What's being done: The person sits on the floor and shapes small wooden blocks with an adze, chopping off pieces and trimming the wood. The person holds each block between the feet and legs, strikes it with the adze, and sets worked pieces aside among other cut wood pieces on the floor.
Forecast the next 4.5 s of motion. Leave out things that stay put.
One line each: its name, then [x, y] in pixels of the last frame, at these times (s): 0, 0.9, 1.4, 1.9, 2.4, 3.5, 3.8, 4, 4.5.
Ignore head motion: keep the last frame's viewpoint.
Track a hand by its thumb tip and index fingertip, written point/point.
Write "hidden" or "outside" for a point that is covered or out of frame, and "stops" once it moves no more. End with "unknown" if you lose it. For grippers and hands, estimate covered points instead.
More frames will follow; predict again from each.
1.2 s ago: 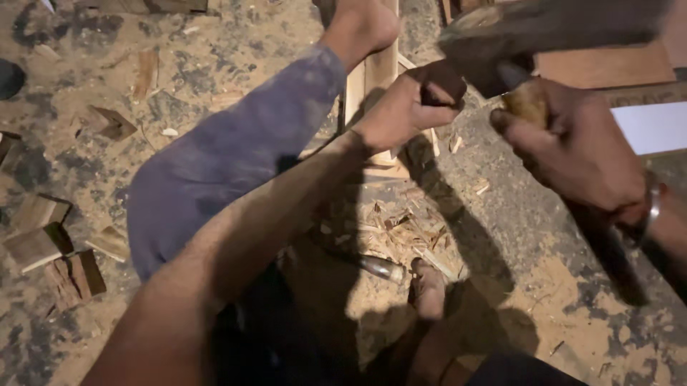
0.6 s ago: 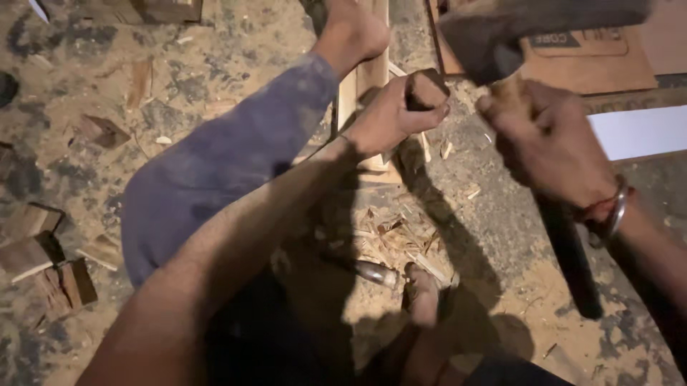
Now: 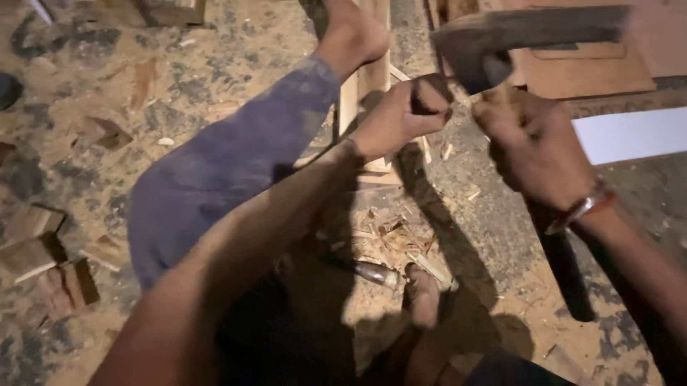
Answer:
adze with iron head and wooden handle: [505, 107] [536, 147] [532, 190] [536, 185] [533, 179] [522, 135] [526, 185] [536, 174] [539, 178]
chisel with thick wooden handle: [424, 100] [432, 106] [432, 158] [403, 55] [429, 95] [418, 91] [420, 71] [459, 115] [441, 81]
left hand: [442, 123]/[436, 115] [456, 125]/[454, 104] [459, 173]/[462, 156] [435, 72]/[423, 60] [450, 114]/[443, 99] [435, 105]/[428, 93] [454, 91]/[447, 70] [477, 140]/[475, 105] [460, 101]/[455, 74]
right hand: [488, 111]/[499, 141] [488, 149]/[491, 159] [492, 180]/[490, 183] [503, 165]/[503, 179] [498, 162]/[500, 172] [481, 144]/[483, 168] [489, 162]/[491, 178] [503, 157]/[503, 174] [504, 157]/[506, 172]

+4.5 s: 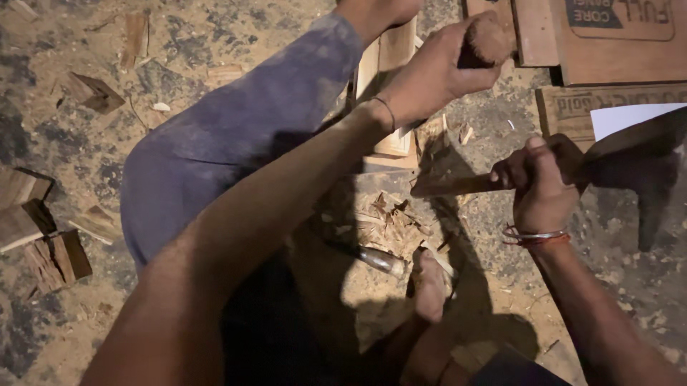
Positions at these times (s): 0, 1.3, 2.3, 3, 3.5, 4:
adze with iron head and wooden handle: [574, 169] [574, 168] [609, 141] [560, 143] [571, 163] [576, 164]
chisel with thick wooden handle: [474, 51] [470, 47] [463, 46] [446, 50] [478, 43] [469, 60]
left hand: [495, 76]/[492, 44] [497, 65]/[484, 53] [485, 69]/[477, 45] [466, 59]/[462, 34] [503, 74]/[486, 55] [495, 80]/[484, 57]
right hand: [536, 144]/[537, 160] [534, 141]/[537, 159] [568, 107]/[573, 125] [512, 136]/[513, 154] [535, 138]/[538, 154] [551, 137]/[546, 157]

